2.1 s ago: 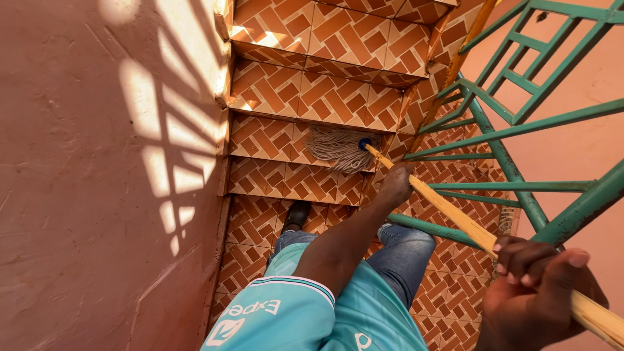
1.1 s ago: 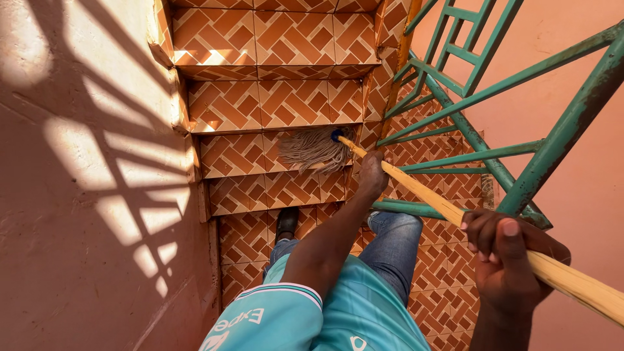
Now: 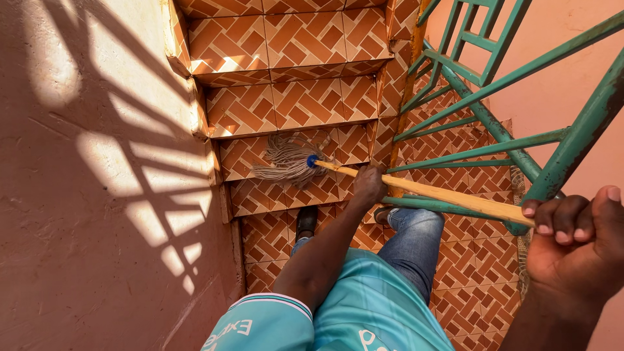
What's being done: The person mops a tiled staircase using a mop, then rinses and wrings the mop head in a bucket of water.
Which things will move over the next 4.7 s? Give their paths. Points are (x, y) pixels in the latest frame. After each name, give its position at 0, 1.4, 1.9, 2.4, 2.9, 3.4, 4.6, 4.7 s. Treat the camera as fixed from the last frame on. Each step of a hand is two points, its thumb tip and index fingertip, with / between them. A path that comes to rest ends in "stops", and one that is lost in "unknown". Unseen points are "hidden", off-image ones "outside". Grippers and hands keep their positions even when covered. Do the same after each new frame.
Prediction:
wooden-handled string mop: (406, 184) (505, 153) (484, 188) (487, 162) (457, 187) (404, 174) (414, 181) (384, 178)
left hand: (383, 185)/(382, 176) (500, 128)/(481, 137) (471, 165)/(457, 173) (477, 150)/(462, 158) (443, 177)/(433, 180) (381, 160)/(373, 162) (402, 178)/(403, 175) (364, 176)/(364, 173)
right hand: (606, 197)/(581, 243) outside outside outside outside (587, 215)/(546, 242) (622, 222)/(612, 248) (588, 217)/(566, 246)

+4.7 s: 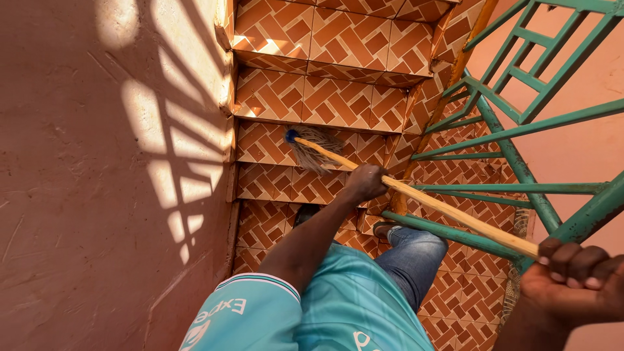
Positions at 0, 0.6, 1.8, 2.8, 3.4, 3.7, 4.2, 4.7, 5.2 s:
wooden-handled string mop: (409, 192) (377, 188) (330, 190) (391, 190) (347, 190) (337, 188) (309, 179) (298, 171) (263, 174)
left hand: (387, 186)/(386, 183) (365, 166)/(361, 175) (304, 153)/(304, 167) (376, 178)/(371, 174) (340, 174)/(334, 183) (328, 164)/(324, 176) (289, 147)/(286, 163) (303, 143)/(295, 145) (267, 133)/(260, 135)
right hand: (618, 275)/(586, 299) (570, 237)/(549, 270) (447, 221)/(440, 263) (609, 248)/(565, 280) (537, 217)/(521, 260) (504, 239)/(484, 256) (458, 201)/(433, 234) (401, 281)/(406, 272) (364, 296)/(381, 282)

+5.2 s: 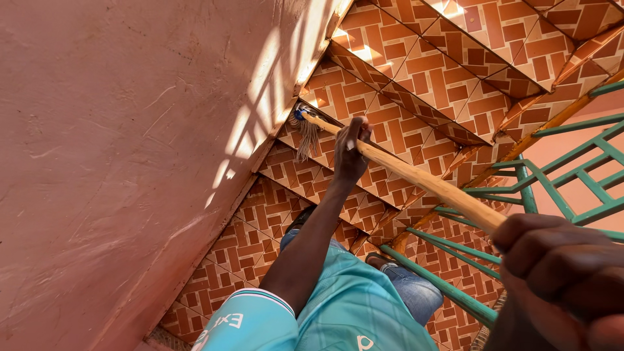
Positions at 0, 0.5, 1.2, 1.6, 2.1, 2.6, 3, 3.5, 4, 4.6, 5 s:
wooden-handled string mop: (395, 165) (400, 185) (424, 199) (467, 221) (450, 231) (519, 270) (492, 288) (529, 318) (543, 312) (488, 320) outside
left hand: (375, 128)/(369, 127) (383, 154)/(377, 154) (409, 168)/(404, 167) (449, 217)/(453, 207) (422, 202)/(419, 196) (496, 247)/(493, 239) (473, 280)/(475, 265) (527, 295)/(523, 289) (522, 300)/(523, 289) (447, 303)/(451, 295) (461, 316)/(465, 308)
right hand: (619, 312)/(560, 306) (611, 262)/(572, 289) (622, 310)/(593, 331) outside/(619, 345) outside outside outside outside outside outside outside

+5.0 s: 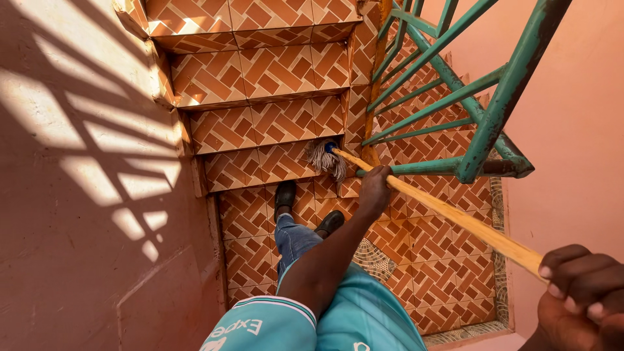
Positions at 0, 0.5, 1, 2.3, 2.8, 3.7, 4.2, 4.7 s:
wooden-handled string mop: (414, 193) (441, 207) (369, 217) (309, 215) (270, 209) (249, 221) (247, 218) (296, 218)
left hand: (394, 186)/(392, 177) (419, 195)/(413, 189) (342, 203)/(337, 199) (303, 201)/(302, 200) (276, 196)/(272, 191) (255, 185)/(254, 195) (255, 197)/(253, 198) (304, 201)/(301, 199)
right hand: (603, 284)/(576, 294) outside/(611, 284) (473, 237)/(450, 255) (367, 221)/(362, 255) (284, 203)/(300, 239) (226, 244)/(244, 273) (250, 234)/(266, 258) (324, 227)/(323, 270)

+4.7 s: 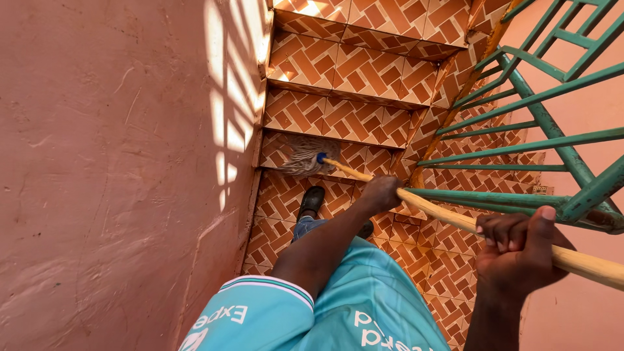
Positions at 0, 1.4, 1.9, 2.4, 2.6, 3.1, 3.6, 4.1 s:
wooden-handled string mop: (425, 206) (466, 208) (470, 212) (492, 227) (488, 224) (500, 226) (488, 213) (443, 196)
left hand: (404, 196)/(399, 193) (452, 195)/(443, 194) (440, 209)/(439, 205) (463, 222)/(461, 218) (461, 221)/(453, 218) (468, 220)/(466, 216) (457, 205)/(459, 198) (414, 185)/(411, 181)
right hand: (549, 209)/(516, 250) (553, 206)/(524, 247) outside/(596, 255) outside/(593, 267) outside outside outside/(613, 280) (594, 214)/(559, 239)

